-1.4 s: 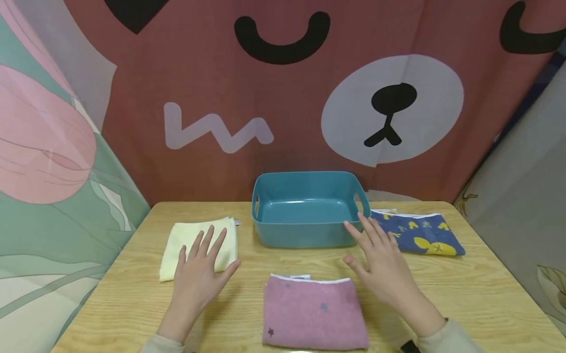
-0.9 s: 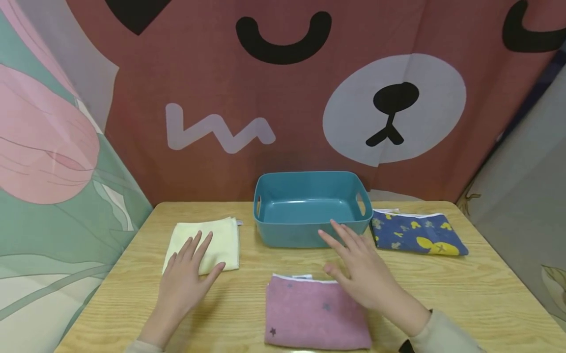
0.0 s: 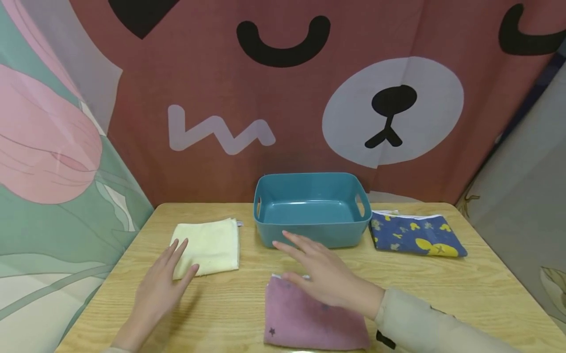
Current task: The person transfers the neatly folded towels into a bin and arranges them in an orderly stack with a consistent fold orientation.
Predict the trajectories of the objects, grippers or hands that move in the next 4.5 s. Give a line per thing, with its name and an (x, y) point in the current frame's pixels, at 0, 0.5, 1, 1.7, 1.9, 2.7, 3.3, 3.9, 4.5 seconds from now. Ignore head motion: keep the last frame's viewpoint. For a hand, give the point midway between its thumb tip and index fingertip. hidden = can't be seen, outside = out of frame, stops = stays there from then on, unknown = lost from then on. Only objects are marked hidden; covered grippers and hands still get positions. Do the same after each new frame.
left hand: (195, 252) (184, 248) (177, 243) (175, 239) (175, 239) (177, 241) (176, 246) (177, 253) (177, 253)
right hand: (279, 259) (255, 250) (235, 243) (224, 232) (221, 232) (228, 231) (233, 237) (232, 252) (236, 253)

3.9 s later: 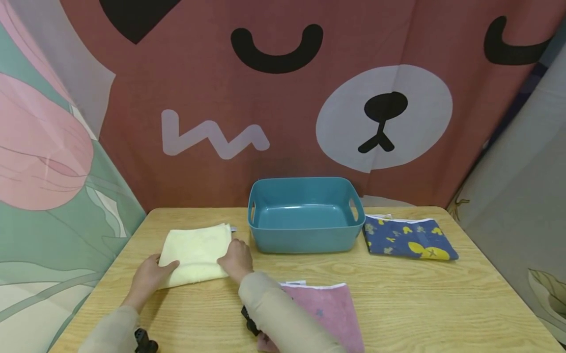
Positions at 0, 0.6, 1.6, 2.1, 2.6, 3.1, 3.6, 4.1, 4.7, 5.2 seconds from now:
pale yellow folded towel: (195, 256) (194, 256) (190, 257) (188, 259) (191, 261) (198, 263) (216, 267) (237, 267) (255, 267) (271, 262)
left hand: (170, 259) (170, 259) (163, 257) (161, 258) (161, 262) (167, 266) (182, 270) (203, 271) (223, 271) (239, 267)
right hand: (226, 257) (229, 258) (223, 261) (223, 263) (225, 268) (235, 266) (253, 270) (274, 268) (294, 268) (308, 264)

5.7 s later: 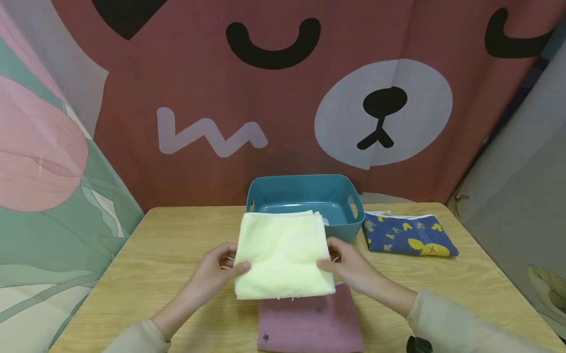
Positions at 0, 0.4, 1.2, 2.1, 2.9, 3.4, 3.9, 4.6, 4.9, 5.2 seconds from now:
pale yellow folded towel: (283, 255) (290, 251) (299, 236) (298, 217) (299, 200) (300, 195) (299, 192) (302, 195) (302, 198) (302, 201)
left hand: (250, 260) (257, 256) (268, 240) (270, 220) (273, 203) (274, 196) (273, 193) (278, 197) stops
right hand: (319, 258) (327, 254) (333, 240) (330, 217) (331, 200) (331, 194) (331, 195) (332, 200) stops

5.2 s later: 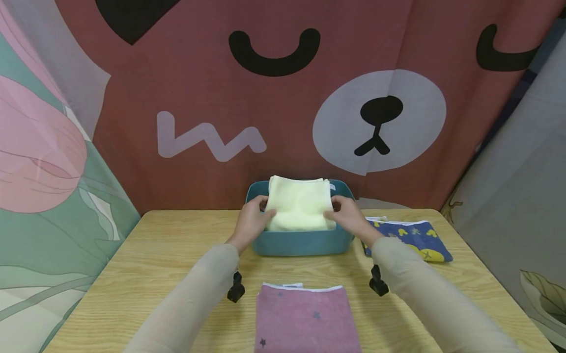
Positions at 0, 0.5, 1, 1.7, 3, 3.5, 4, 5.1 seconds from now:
pale yellow folded towel: (300, 206) (299, 209) (294, 220) stops
left hand: (276, 205) (275, 206) (275, 205) (271, 208) (273, 259) (270, 276) (269, 289) (265, 308)
right hand: (328, 209) (326, 210) (323, 205) (331, 208) (346, 253) (348, 270) (353, 286) (352, 311)

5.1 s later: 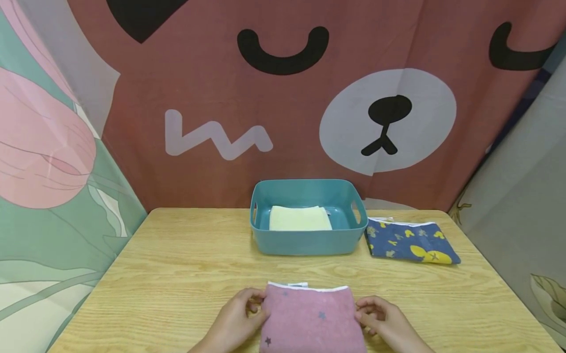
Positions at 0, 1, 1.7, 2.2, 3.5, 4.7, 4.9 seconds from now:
pink star-patterned towel: (312, 320) (312, 322) (313, 320) (312, 317) (318, 292) (316, 260) (316, 254)
left hand: (270, 306) (273, 311) (276, 317) (275, 316) (279, 290) (275, 257) (274, 252)
right hand: (358, 311) (352, 315) (352, 317) (353, 313) (363, 285) (360, 256) (360, 251)

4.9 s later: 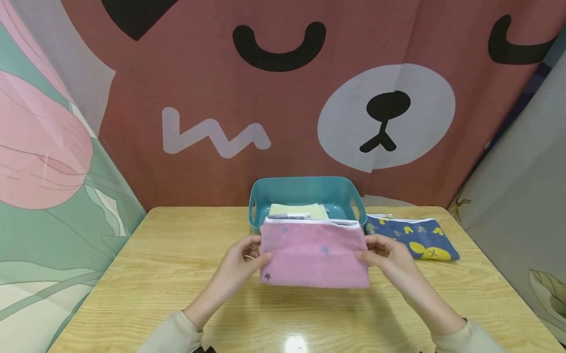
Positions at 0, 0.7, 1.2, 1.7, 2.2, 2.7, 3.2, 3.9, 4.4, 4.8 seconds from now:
pink star-patterned towel: (314, 252) (313, 233) (311, 222) (310, 211) (308, 202) (308, 200) (308, 200) (305, 205) stops
left hand: (273, 250) (272, 233) (272, 222) (273, 211) (274, 202) (274, 198) (275, 198) (274, 204) stops
right hand: (358, 248) (356, 229) (353, 216) (351, 206) (348, 197) (346, 193) (345, 195) (341, 202) stops

